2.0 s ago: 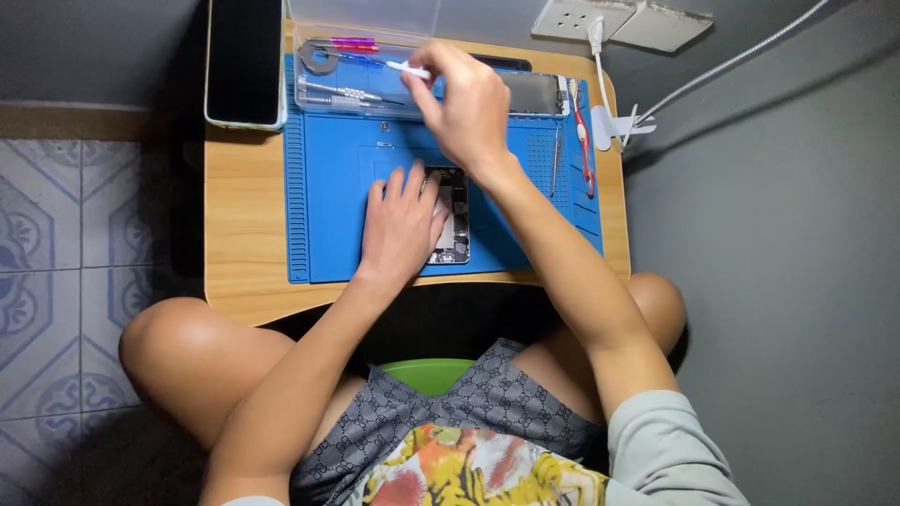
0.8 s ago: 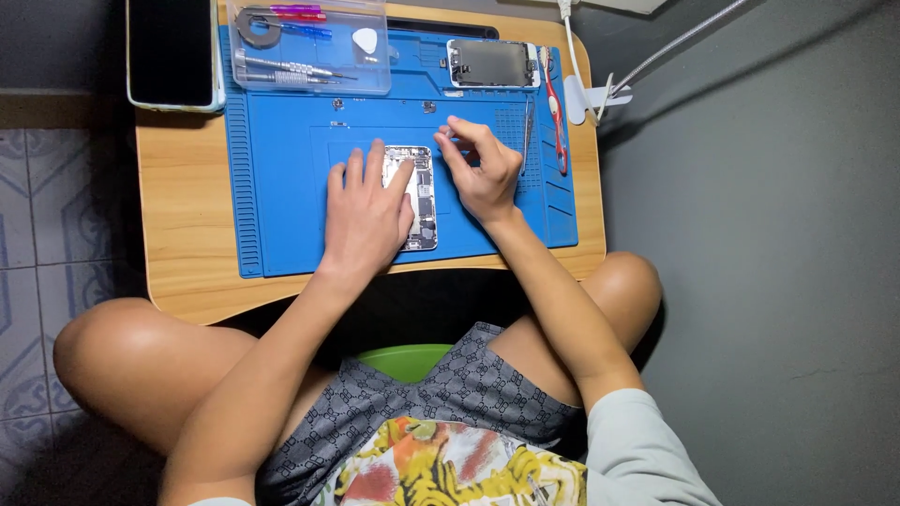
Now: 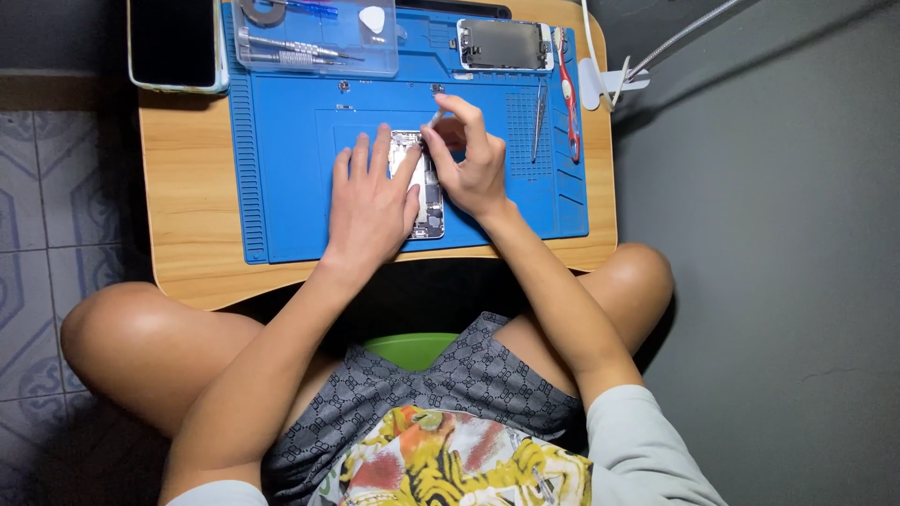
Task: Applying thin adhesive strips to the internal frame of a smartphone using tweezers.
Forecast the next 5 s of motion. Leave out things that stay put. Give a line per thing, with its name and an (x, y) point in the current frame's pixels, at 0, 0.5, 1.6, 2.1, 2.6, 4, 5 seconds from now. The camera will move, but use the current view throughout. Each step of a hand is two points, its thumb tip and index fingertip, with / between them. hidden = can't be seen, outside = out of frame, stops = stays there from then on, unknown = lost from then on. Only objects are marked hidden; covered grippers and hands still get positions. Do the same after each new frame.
right hand: (425, 127)/(435, 96) (423, 129)/(433, 99) (422, 130)/(421, 110) (425, 127)/(424, 110) (424, 121)/(425, 111) (430, 125)/(425, 103) (426, 132)/(418, 117)

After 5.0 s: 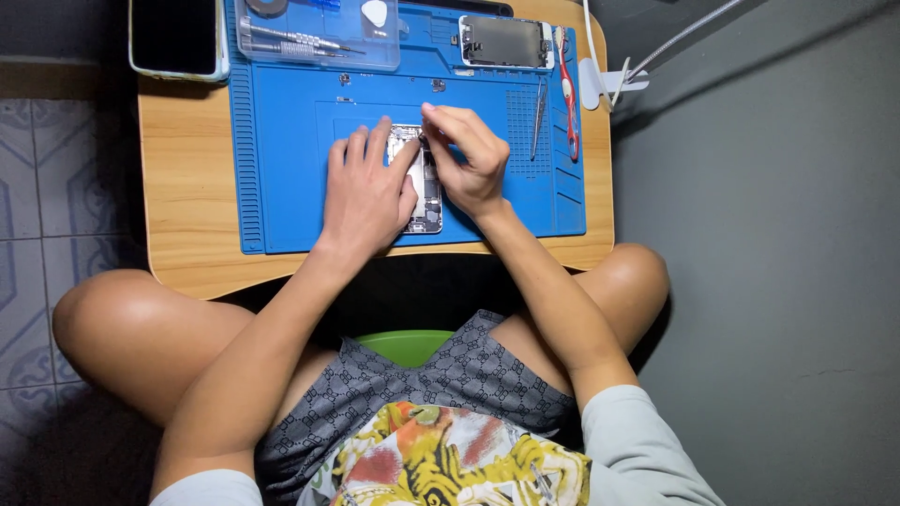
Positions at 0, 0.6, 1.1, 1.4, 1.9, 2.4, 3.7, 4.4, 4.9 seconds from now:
white-handled screwdriver: (425, 122) (427, 122) (427, 115) (427, 113) (423, 114) (440, 119) (449, 128) (382, 49) (341, 29)
left hand: (406, 176)/(413, 146) (407, 178)/(411, 137) (407, 178)/(413, 137) (408, 179)/(412, 138) (410, 179)/(413, 142) (409, 177)/(408, 140) (414, 157)/(413, 163) (386, 140)/(391, 143) (370, 129)/(374, 137)
right hand: (427, 124)/(420, 108) (427, 124)/(430, 107) (430, 122)/(430, 99) (429, 121)/(432, 96) (428, 124)/(422, 96) (440, 121)/(445, 95) (447, 125)/(459, 97) (413, 64)/(405, 58) (324, 16)/(310, 9)

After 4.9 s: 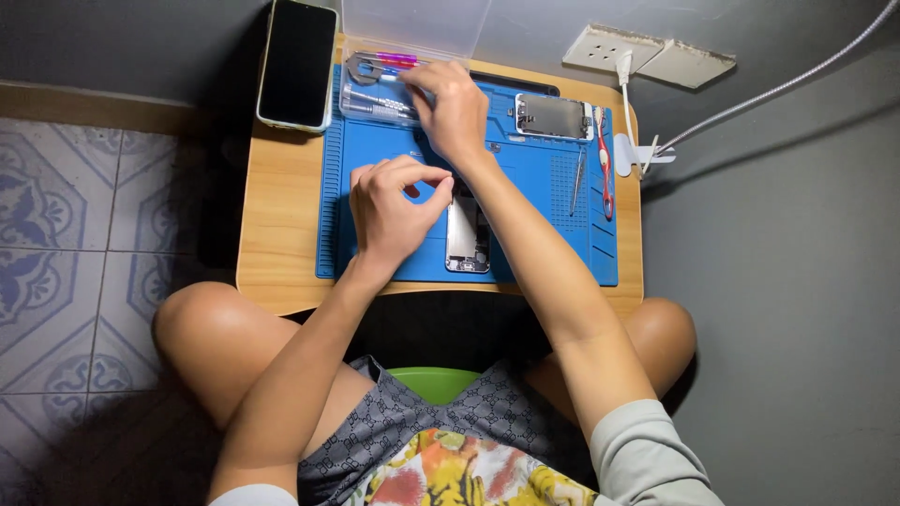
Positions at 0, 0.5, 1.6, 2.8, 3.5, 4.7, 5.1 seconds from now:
white-handled screwdriver: (426, 97) (395, 80) stops
metal tweezers: (578, 181) (578, 181) hidden (571, 178) (555, 186) (561, 183) (538, 196)
left hand: (447, 177)/(448, 184) (457, 192)/(463, 195) (478, 204)/(482, 201) (481, 204)/(481, 204) (482, 206)/(483, 205) (487, 210)/(486, 209) (492, 213)/(491, 213)
right hand: (410, 85)/(400, 79) (471, 96)/(460, 89) (580, 177)/(576, 166) (552, 170)/(541, 186) (536, 185)/(544, 186) (540, 179)/(529, 190) (519, 195)/(518, 196)

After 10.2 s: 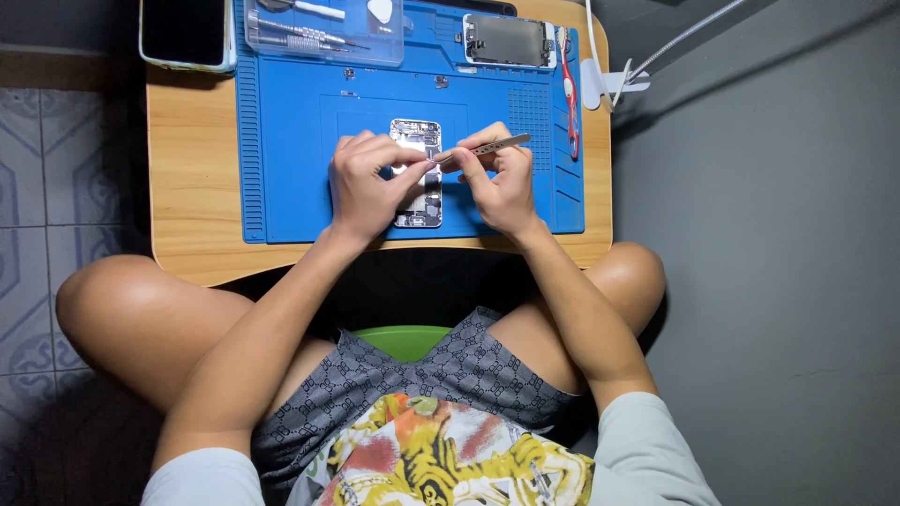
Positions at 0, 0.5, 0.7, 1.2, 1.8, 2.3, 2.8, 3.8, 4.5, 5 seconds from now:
metal tweezers: (482, 149) (480, 117) (463, 102) (451, 95) (450, 98) (452, 99) (450, 99) hidden hidden (543, 93)
left hand: (431, 160)/(426, 159) (420, 168)/(412, 148) (420, 170)/(410, 148) (421, 169)/(410, 143) (421, 168)/(410, 143) (421, 169)/(410, 145) (420, 169)/(411, 145) (374, 186)/(393, 204) (407, 201)/(408, 197) (425, 194)/(422, 144)
right hand: (455, 148)/(455, 150) (460, 106)/(459, 111) (444, 94)/(444, 97) (430, 89)/(432, 93) (428, 92)/(429, 95) (432, 93)/(432, 97) (431, 93)/(432, 97) (575, 105)/(562, 93) (551, 109)/(551, 92) (537, 119)/(544, 94)

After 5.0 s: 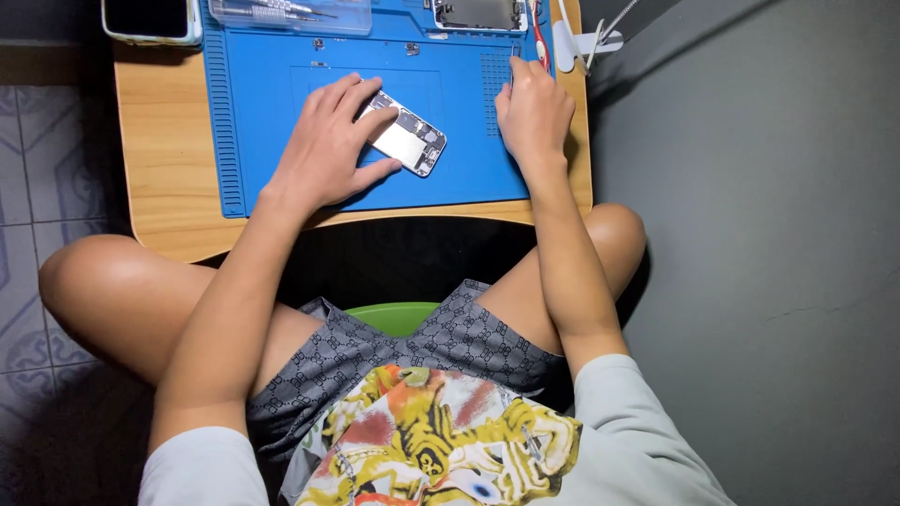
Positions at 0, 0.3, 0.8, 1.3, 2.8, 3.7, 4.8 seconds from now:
metal tweezers: (512, 56) (511, 61) (508, 79) stops
left hand: (399, 162)/(393, 111) (399, 166)/(377, 113) (400, 162)/(372, 110) (375, 127)/(367, 109) (374, 123)/(376, 114) (380, 130)/(382, 135) (372, 135)/(385, 124)
right hand: (510, 85)/(516, 59) (507, 87)/(514, 62) (431, 120)/(437, 96) (413, 167)/(417, 121) (422, 162)/(417, 126) (413, 171)/(411, 144) outside

